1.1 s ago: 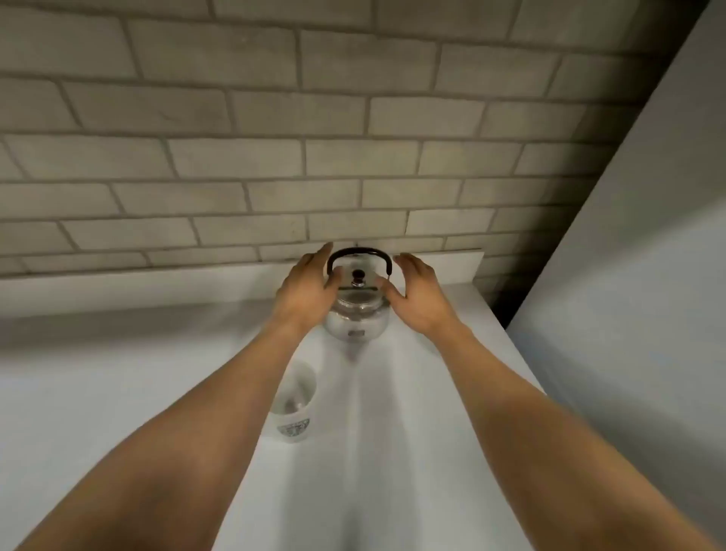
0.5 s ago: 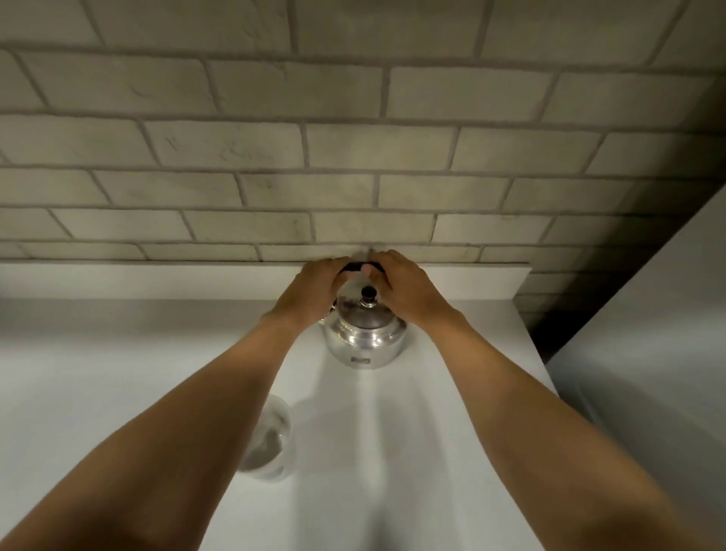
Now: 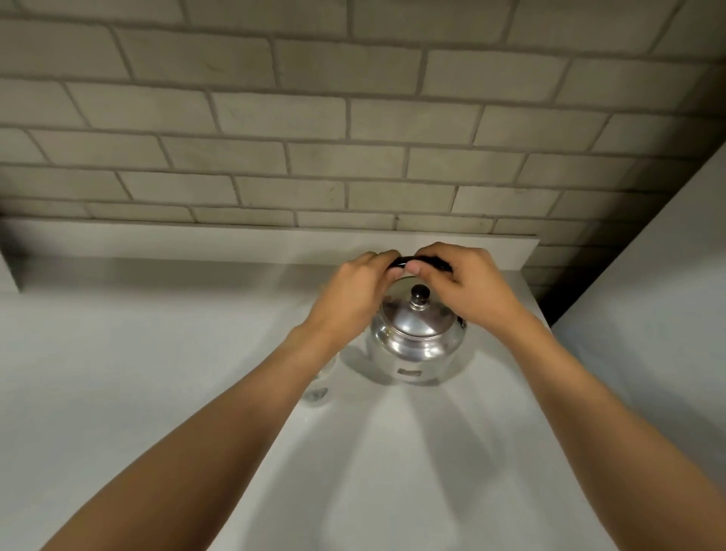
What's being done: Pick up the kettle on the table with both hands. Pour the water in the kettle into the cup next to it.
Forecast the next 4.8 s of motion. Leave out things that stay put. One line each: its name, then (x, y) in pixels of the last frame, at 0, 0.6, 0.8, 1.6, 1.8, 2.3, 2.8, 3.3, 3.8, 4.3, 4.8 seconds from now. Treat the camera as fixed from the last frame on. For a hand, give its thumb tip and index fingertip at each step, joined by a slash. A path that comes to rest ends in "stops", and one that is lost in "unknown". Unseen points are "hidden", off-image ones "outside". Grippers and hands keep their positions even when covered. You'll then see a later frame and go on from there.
silver metal kettle with black handle: (415, 329) (447, 362) (444, 365) (426, 344) (427, 340) (433, 333) (438, 328) (438, 324) (436, 320) (433, 319) (427, 318)
left hand: (399, 266)/(397, 267) (438, 393)/(436, 348) (436, 392)/(430, 346) (405, 363)/(384, 323) (405, 361)/(381, 321) (406, 354)/(379, 312) (411, 350)/(382, 307) (409, 347)/(381, 307) (407, 343)/(378, 304) (403, 342)/(375, 305) (397, 342)/(372, 306)
right hand: (411, 261)/(409, 262) (435, 296)/(434, 290) (421, 295)/(420, 292) (331, 293)/(342, 283) (323, 299)/(335, 290) (310, 295)/(330, 286) (306, 298)/(330, 288) (302, 298)/(328, 287) (299, 297)/(333, 288) (297, 302)/(329, 290) (293, 306)/(321, 293)

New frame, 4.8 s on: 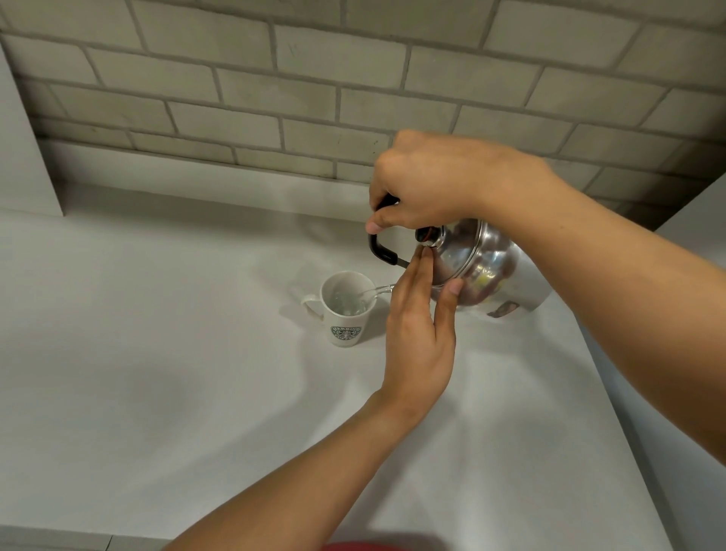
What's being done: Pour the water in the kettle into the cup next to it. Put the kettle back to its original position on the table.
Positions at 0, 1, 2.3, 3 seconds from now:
silver metal kettle with black handle: (480, 259) (458, 294) (452, 254) (426, 225)
left hand: (449, 278)/(424, 246) (445, 308)/(427, 270) (426, 198)/(437, 182) (405, 180)/(415, 173)
right hand: (361, 231)/(383, 225) (406, 228)/(406, 224) (503, 213)/(492, 188) (466, 195)/(454, 185)

